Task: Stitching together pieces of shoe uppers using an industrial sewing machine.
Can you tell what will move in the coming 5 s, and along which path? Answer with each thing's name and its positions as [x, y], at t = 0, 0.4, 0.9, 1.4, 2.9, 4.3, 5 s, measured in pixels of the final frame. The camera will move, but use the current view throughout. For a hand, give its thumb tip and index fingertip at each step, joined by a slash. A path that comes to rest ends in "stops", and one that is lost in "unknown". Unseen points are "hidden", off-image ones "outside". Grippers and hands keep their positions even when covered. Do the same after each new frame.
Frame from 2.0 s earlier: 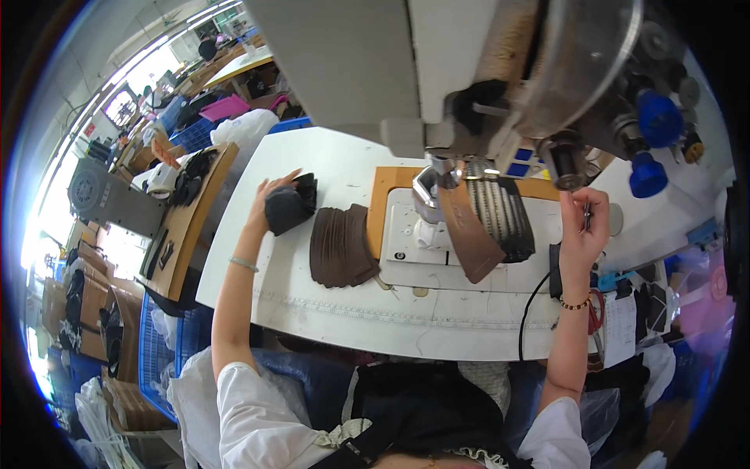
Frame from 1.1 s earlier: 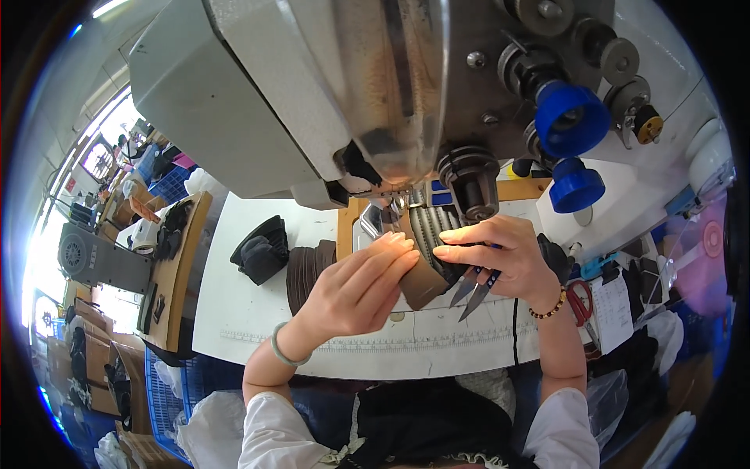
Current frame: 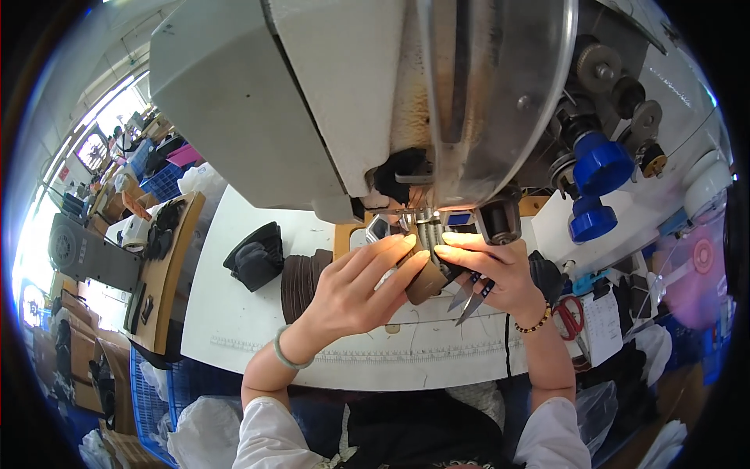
blue-handled thread snips: [475, 294] [473, 291] [470, 278] [486, 271] [488, 275] [522, 265] [495, 316]
black ribbed shoe upper with brown leather trim: [429, 258] [429, 255] [426, 250] [429, 242] [432, 231] [465, 214] [466, 218]
left hand: [393, 278]/[413, 251] [390, 280]/[414, 254] [385, 276]/[410, 246] [409, 275]/[419, 263] [403, 256]/[411, 247] [379, 244]/[395, 233] [401, 350]/[408, 313]
right hand: [462, 271]/[442, 252] [461, 279]/[445, 253] [461, 265]/[447, 245] [473, 260]/[447, 235] [481, 253]/[461, 228] [516, 272]/[526, 233] [474, 346]/[478, 319]

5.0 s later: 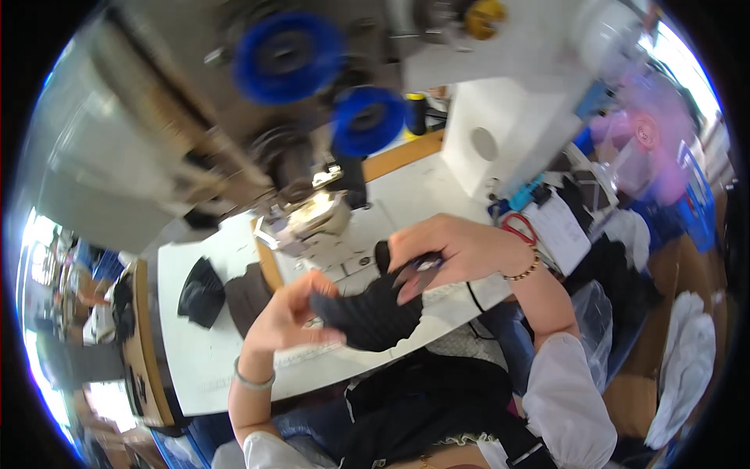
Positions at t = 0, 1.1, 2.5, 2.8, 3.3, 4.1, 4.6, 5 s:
blue-handled thread snips: [420, 267] [406, 271] [393, 277] [394, 273] [385, 273] [389, 256] [403, 263] [407, 257]
black ribbed shoe upper piece: [369, 314] [358, 240] [356, 235] [352, 236] [350, 230] [350, 228] [351, 233] [355, 226]
curved brown leather piece: [257, 295] [276, 292] [334, 281] [341, 283] [338, 272] [343, 265] [302, 265] [343, 273]
left hand: [342, 333]/[335, 295] [265, 278]/[251, 277] [310, 278]/[314, 240] [298, 273]/[307, 231] [295, 268]/[304, 224] [297, 262]/[309, 226] [290, 257]/[286, 234] [309, 269]/[314, 244]
right hand: [408, 305]/[404, 276] [373, 258]/[344, 234] [369, 257]/[340, 238] [368, 260]/[337, 232] [364, 256]/[334, 228] [372, 243]/[343, 221] [375, 251]/[348, 237] [374, 255]/[348, 239]

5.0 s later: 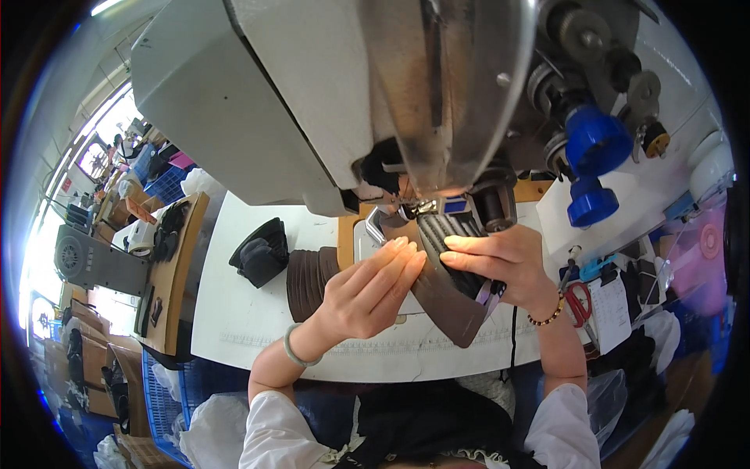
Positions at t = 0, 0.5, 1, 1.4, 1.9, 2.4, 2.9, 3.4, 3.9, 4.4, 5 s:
blue-handled thread snips: [492, 293] [489, 285] [487, 292] [487, 290] [491, 288] [539, 204] [535, 202] [532, 200] [529, 198] [521, 193] [492, 294]
black ribbed shoe upper with brown leather trim: hidden hidden hidden hidden hidden hidden hidden hidden [203, 218] [266, 259] [263, 263]
curved brown leather piece: [436, 290] [430, 276] [424, 283] [429, 281] [433, 280] [422, 267] stops
left hand: [398, 273]/[415, 252] [397, 261]/[411, 242] [392, 271]/[405, 248] [394, 278]/[413, 255] [398, 273]/[416, 255] [352, 222]/[365, 208] [383, 200]/[383, 181] [379, 191]/[378, 179] [192, 192]/[193, 191] [270, 226]/[259, 219] [231, 225]/[226, 205]
right hand: [461, 280]/[447, 258] [456, 274]/[443, 247] [466, 267]/[447, 254] [461, 267]/[446, 253] [464, 271]/[445, 254] [512, 200]/[512, 196] [483, 194]/[482, 179] [467, 194]/[466, 171] [508, 186]/[517, 166] [506, 191]/[514, 170] [476, 272]/[474, 244]

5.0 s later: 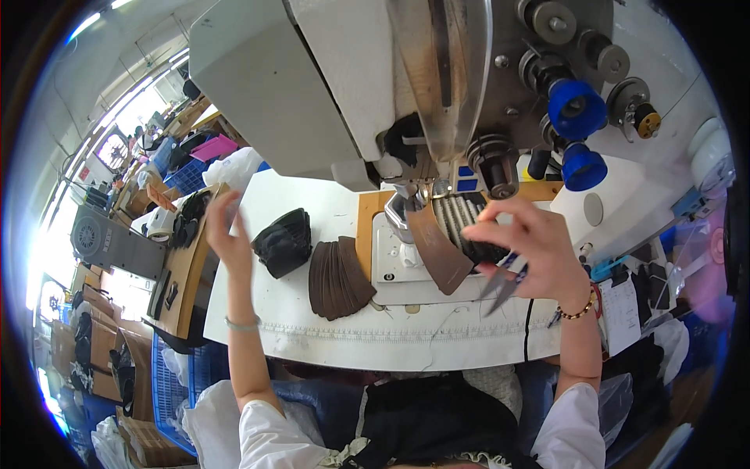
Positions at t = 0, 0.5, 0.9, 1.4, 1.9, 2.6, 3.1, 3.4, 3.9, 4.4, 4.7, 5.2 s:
blue-handled thread snips: [505, 280] [490, 280] [489, 285] [485, 279] [487, 276] [481, 266] [500, 256] [502, 258] [514, 257] [511, 256] [509, 255] [505, 251]
black ribbed shoe upper piece: [469, 226] [461, 227] [461, 228] [460, 225] [455, 228] [451, 226] [452, 224] [451, 222] [456, 224] [454, 216] [454, 214] [468, 212]
curved brown leather piece: [436, 249] [443, 254] [443, 253] [439, 248] [433, 248] [424, 230] [425, 218] [426, 215] [424, 214] [425, 209] [423, 207] [418, 201]
left hand: [251, 210]/[246, 190] [417, 271]/[430, 238] [422, 268]/[431, 240] [413, 265]/[430, 233] [409, 265]/[430, 235] [416, 247]/[425, 220] [428, 256]/[437, 240] [430, 252]/[435, 240] [429, 252]/[437, 245] [414, 237]/[431, 230] [412, 239]/[428, 221] [420, 228]/[425, 217]
right hand: [490, 260]/[488, 229] [479, 257]/[461, 242] [479, 263]/[461, 244] [474, 261]/[458, 240] [474, 258]/[460, 234] [482, 251]/[457, 227] [491, 244]/[460, 221] [486, 246]/[458, 223] [493, 232]/[468, 221] [494, 233]/[471, 214] stops

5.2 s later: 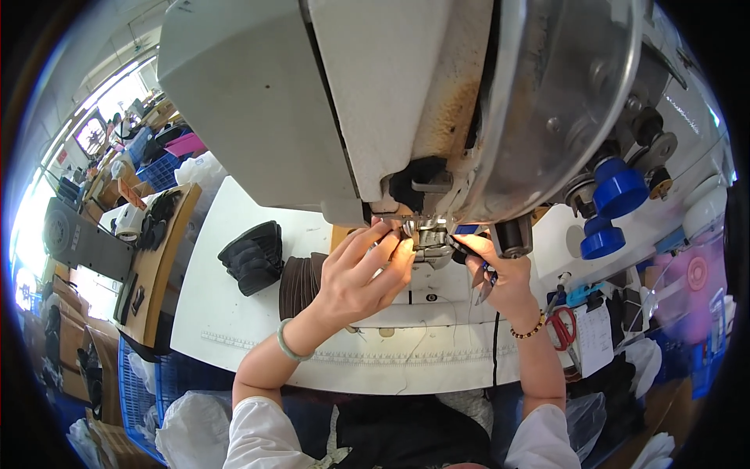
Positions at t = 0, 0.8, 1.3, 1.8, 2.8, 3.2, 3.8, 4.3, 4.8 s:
blue-handled thread snips: [485, 280] [480, 277] [427, 300] [480, 331] stops
black ribbed shoe upper piece: [451, 240] [456, 248] [471, 206] stops
bundle of black ribbed shoe pieces: hidden hidden hidden hidden [610, 407] [610, 407] [604, 405] [583, 414] [595, 413]
left hand: [402, 256]/[409, 246] [394, 249]/[402, 238] [367, 236]/[373, 228] [355, 222]/[359, 210] [477, 374]/[485, 369] [525, 412]/[530, 412] [583, 383]/[585, 363] [590, 406]/[584, 379] [587, 429]/[590, 395]
right hand: [475, 262]/[457, 242] [472, 259]/[457, 234] [448, 287]/[446, 254] [508, 350]/[516, 346] [631, 410]/[636, 426] [614, 401]/[618, 414] [606, 401]/[607, 396] [587, 404]/[583, 402] [594, 421]/[610, 407]

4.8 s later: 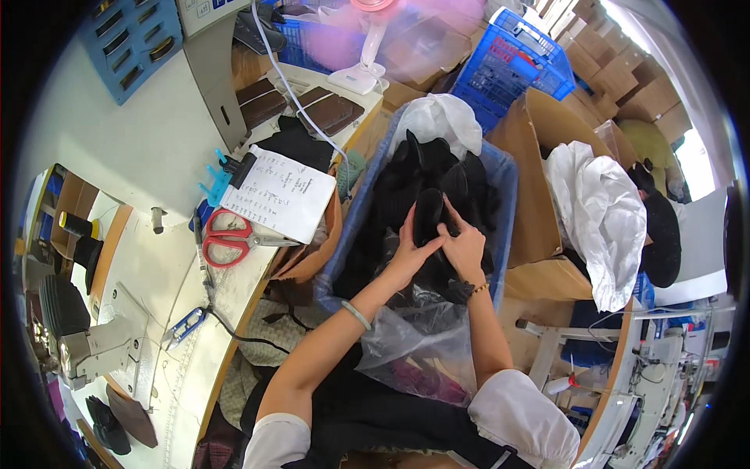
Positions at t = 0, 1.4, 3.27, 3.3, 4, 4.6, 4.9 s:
bundle of black ribbed shoe pieces: [431, 219] [118, 275] [133, 284] stops
stack of black ribbed shoe pieces: [469, 185] [469, 185] [469, 185] [469, 185] [469, 185] [449, 202] [480, 223]
left hand: [442, 238]/[411, 206] [117, 313]/[125, 305] [341, 322]/[342, 303] [341, 321]/[341, 303] [343, 305]/[348, 297] [345, 313]/[350, 307] [329, 317]/[332, 309]
right hand: [441, 226]/[444, 197] [106, 253]/[96, 212] [413, 173]/[449, 154] [408, 172]/[445, 153] [464, 191]/[486, 185] [440, 209]/[462, 195] [484, 197]/[496, 189]

